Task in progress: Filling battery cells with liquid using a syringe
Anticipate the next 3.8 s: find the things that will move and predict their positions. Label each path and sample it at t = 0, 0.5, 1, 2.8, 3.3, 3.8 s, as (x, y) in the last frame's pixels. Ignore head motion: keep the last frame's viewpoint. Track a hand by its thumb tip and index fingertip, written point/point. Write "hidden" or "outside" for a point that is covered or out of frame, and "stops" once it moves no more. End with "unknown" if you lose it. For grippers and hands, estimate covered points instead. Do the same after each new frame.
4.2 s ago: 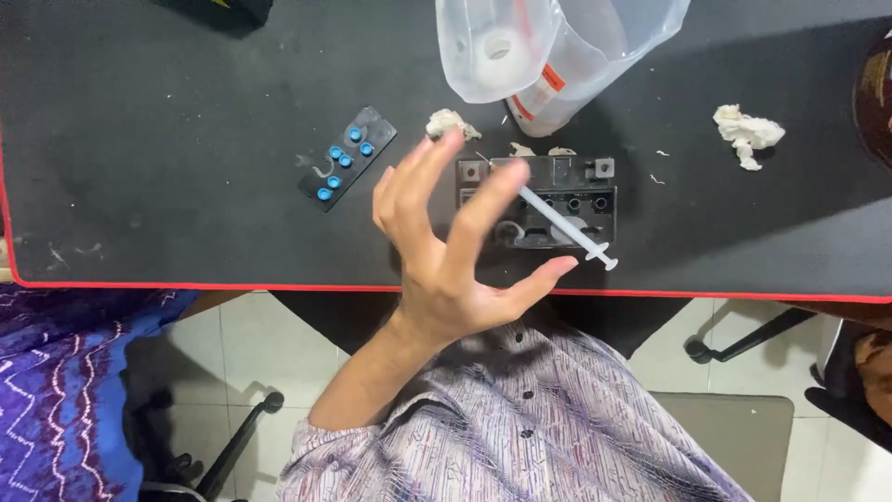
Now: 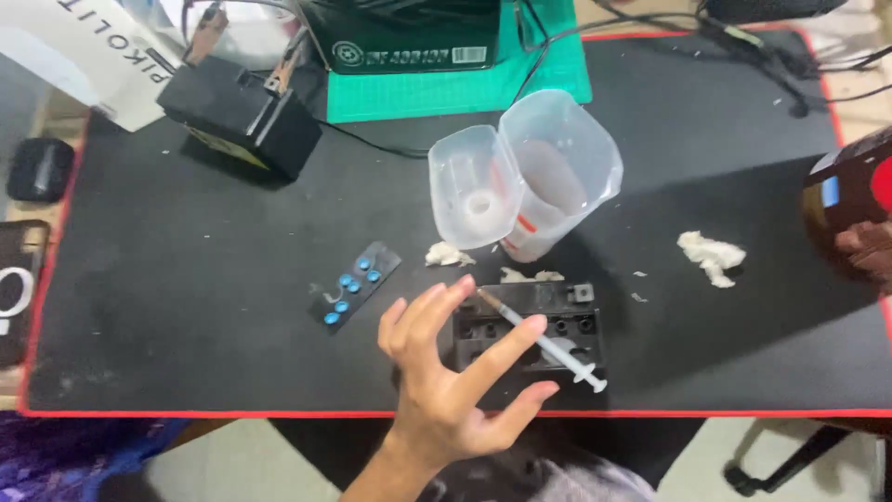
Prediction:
small plastic syringe with needle: (544, 342) (544, 342) (544, 342) hidden (598, 155) hidden
left hand: (552, 378)/(535, 322) (550, 375)/(533, 323) (544, 372)/(529, 326) (546, 282)/(586, 210) (400, 115)/(421, 103) (423, 96)/(444, 86)

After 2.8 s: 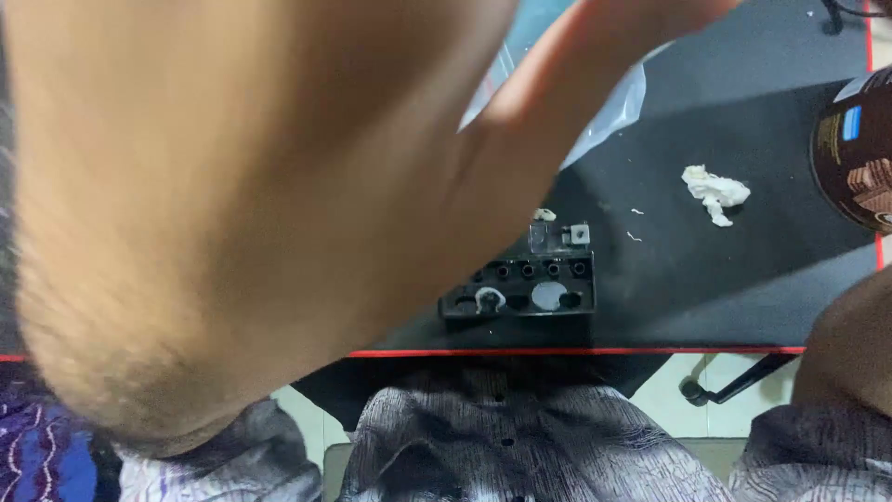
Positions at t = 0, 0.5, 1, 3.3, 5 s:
small plastic syringe with needle: hidden (614, 66) hidden outside outside
left hand: (588, 231)/(640, 127) (374, 4)/outside outside (541, 79)/(553, 24) (566, 160)/(520, 97)

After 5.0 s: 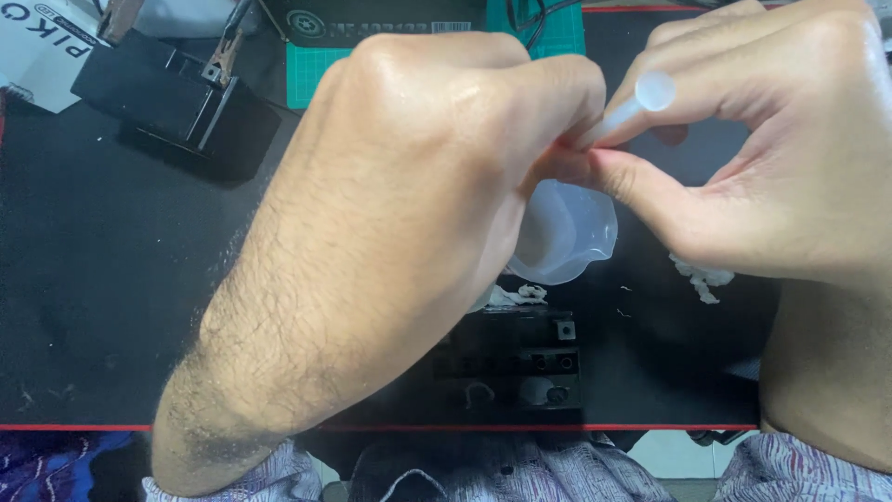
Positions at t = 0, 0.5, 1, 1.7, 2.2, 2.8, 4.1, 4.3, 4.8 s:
small plastic syringe with needle: (608, 125) (614, 107) (609, 105) (729, 102) (672, 241) (613, 385) (645, 393) (652, 384) (633, 389)
left hand: (537, 308)/(494, 249) (534, 339)/(479, 276) (535, 362)/(468, 293) (469, 450)/(464, 312) (461, 419)/(483, 327) (468, 403)/(482, 317) (476, 405)/(486, 315) stops

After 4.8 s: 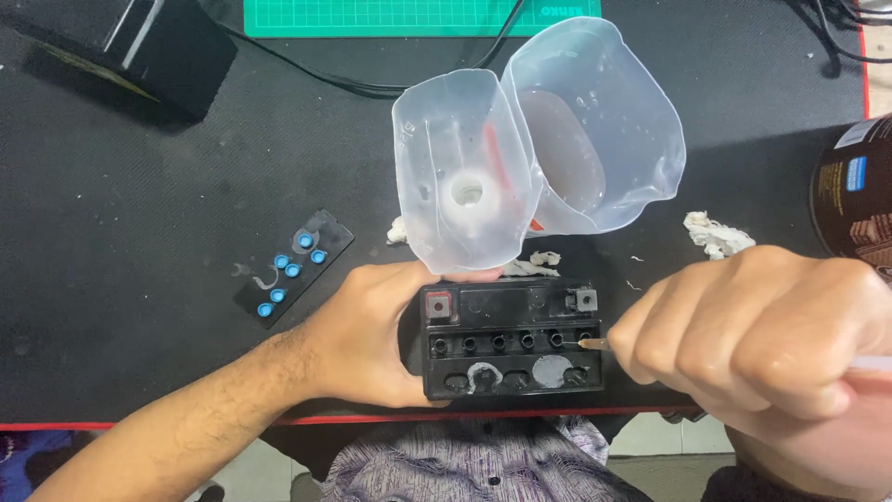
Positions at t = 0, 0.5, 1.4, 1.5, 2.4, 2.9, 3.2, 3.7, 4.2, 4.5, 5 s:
small plastic syringe with needle: (725, 353) (714, 362) (712, 333) (704, 340) (651, 371) (640, 370) (613, 379) (597, 375) (559, 381) (554, 390) (506, 393)
right hand: (827, 366)/(841, 379) (771, 380)/(815, 386) (776, 350)/(747, 368) (754, 335)/(766, 367) (746, 423)/(723, 376) (705, 401)/(726, 396) unknown

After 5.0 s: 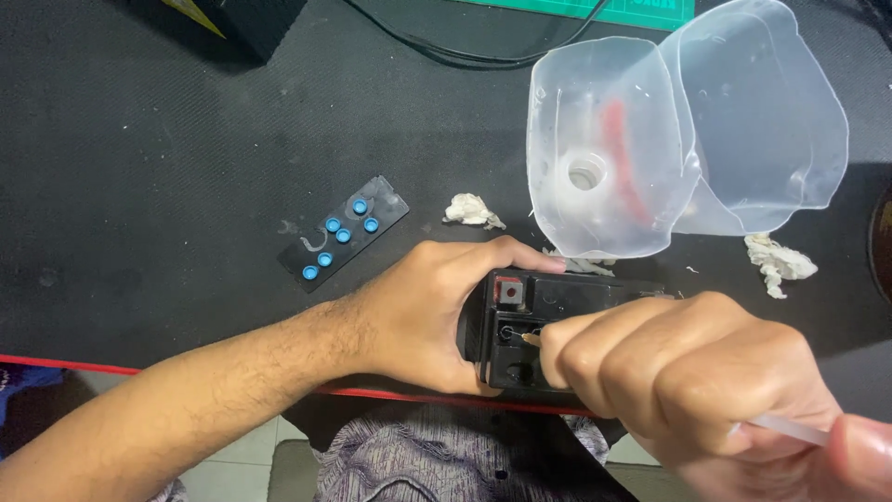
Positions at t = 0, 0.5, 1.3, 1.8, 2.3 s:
small plastic syringe with needle: (683, 395) (741, 382) (778, 375) (729, 367) (655, 436)
left hand: (528, 377)/(557, 269) (525, 374)/(556, 268) (533, 374)/(557, 269) (525, 399)/(520, 249) (629, 418)/(629, 413)
right hand: (847, 424)/(756, 435) (887, 428)/(832, 421) outside/(885, 416) outside/(877, 485) (558, 451)/(557, 451)

